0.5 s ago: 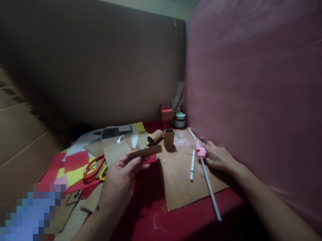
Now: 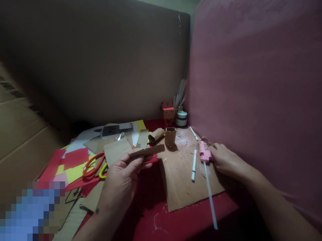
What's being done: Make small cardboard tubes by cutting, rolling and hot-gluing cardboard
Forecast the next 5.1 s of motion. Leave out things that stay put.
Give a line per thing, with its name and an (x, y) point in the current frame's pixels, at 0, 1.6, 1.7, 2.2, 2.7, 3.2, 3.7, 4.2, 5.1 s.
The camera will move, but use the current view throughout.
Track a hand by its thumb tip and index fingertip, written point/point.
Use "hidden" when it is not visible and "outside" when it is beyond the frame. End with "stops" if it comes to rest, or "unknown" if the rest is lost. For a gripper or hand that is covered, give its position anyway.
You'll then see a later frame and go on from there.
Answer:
rolled cardboard piece with black print: (147, 151) (147, 151) (146, 152) (147, 152) (162, 153) (163, 165) (161, 166) (161, 166) (158, 164)
white pen: (194, 165) hidden (180, 135) hidden hidden hidden hidden hidden hidden
left hand: (148, 158)/(145, 149) (144, 157)/(142, 150) (144, 156)/(142, 151) (145, 158)/(145, 150) (152, 159)/(155, 156) (153, 160)/(151, 159) stops

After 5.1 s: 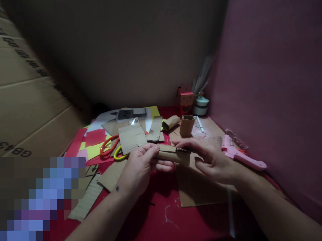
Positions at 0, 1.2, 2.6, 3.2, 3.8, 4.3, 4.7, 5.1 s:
rolled cardboard piece with black print: (173, 154) (170, 150) (169, 149) (170, 149) (176, 145) (173, 148) stops
left hand: (163, 146)/(166, 149) (163, 146)/(163, 148) (171, 150)/(169, 150) (173, 153)/(170, 155) (168, 149)/(164, 147) (170, 150)/(171, 146) (171, 149)/(172, 145) (175, 151)/(169, 143)
right hand: (196, 159)/(178, 147) (182, 146)/(186, 150) (179, 154)/(185, 159) (176, 153)/(173, 153) (181, 148)/(179, 148) (179, 150)/(176, 150) stops

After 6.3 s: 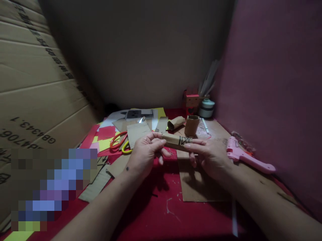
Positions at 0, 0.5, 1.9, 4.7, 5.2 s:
rolled cardboard piece with black print: (177, 142) (183, 142) (174, 142) (195, 143) (196, 142)
left hand: (168, 141)/(164, 138) (175, 146)/(174, 138) (167, 139)/(171, 140) unknown
right hand: (185, 146)/(184, 146) (184, 147)/(183, 145) (189, 142)/(189, 131) (191, 138)/(184, 140) (193, 137)/(187, 140)

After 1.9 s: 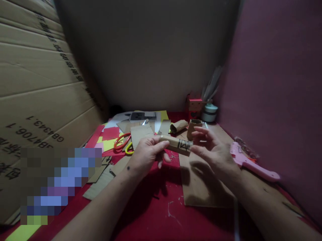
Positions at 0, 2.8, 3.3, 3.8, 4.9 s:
rolled cardboard piece with black print: (177, 145) (198, 146) (199, 146) (200, 144) (187, 135)
right hand: (192, 146)/(192, 135) (194, 142)/(186, 143) (196, 140)/(190, 143) (199, 133)/(189, 139) (195, 139)/(196, 146)

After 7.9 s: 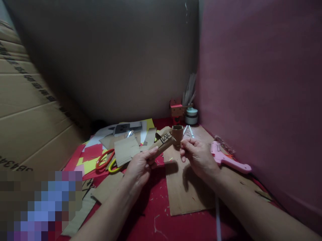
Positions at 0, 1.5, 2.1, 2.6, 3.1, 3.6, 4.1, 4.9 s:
rolled cardboard piece with black print: (162, 144) (171, 178) (175, 183) (172, 165) (167, 158) (167, 160) (167, 161) (174, 146)
left hand: (159, 149)/(158, 149) (168, 157)/(170, 156) (170, 165)/(171, 171) (168, 159)/(168, 163) (167, 159)/(166, 159) (174, 167)/(171, 143) (176, 172)/(174, 155) (173, 156)/(170, 139)
right hand: (181, 140)/(183, 145) (174, 163)/(173, 161) (173, 169)/(177, 162) (180, 142)/(176, 146) (176, 148)/(180, 150) (180, 142)/(181, 146) (186, 135)/(186, 140) (184, 140)/(186, 145)

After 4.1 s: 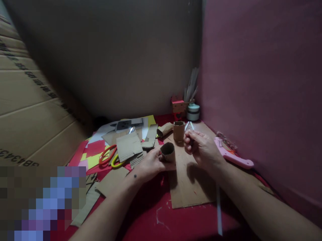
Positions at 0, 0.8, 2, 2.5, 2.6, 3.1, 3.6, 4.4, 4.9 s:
rolled cardboard piece with black print: (169, 156) (175, 142) (173, 142) (173, 142) (173, 142) (179, 141) (169, 152) (173, 176) (170, 162)
left hand: (178, 167)/(175, 150) (175, 152)/(171, 135) (173, 192)/(176, 211) (164, 172)/(165, 181) (167, 177)/(171, 179) (160, 159)/(159, 170) (158, 150)/(160, 152) (149, 152)/(152, 149) (114, 150)/(116, 147)
right hand: (188, 131)/(187, 135) (186, 136)/(188, 140) (182, 195)/(184, 197) (178, 140)/(178, 130) (173, 144)/(173, 123) (186, 133)/(182, 130) (178, 145)/(177, 142) (172, 190)/(161, 173) (161, 175)/(157, 159)

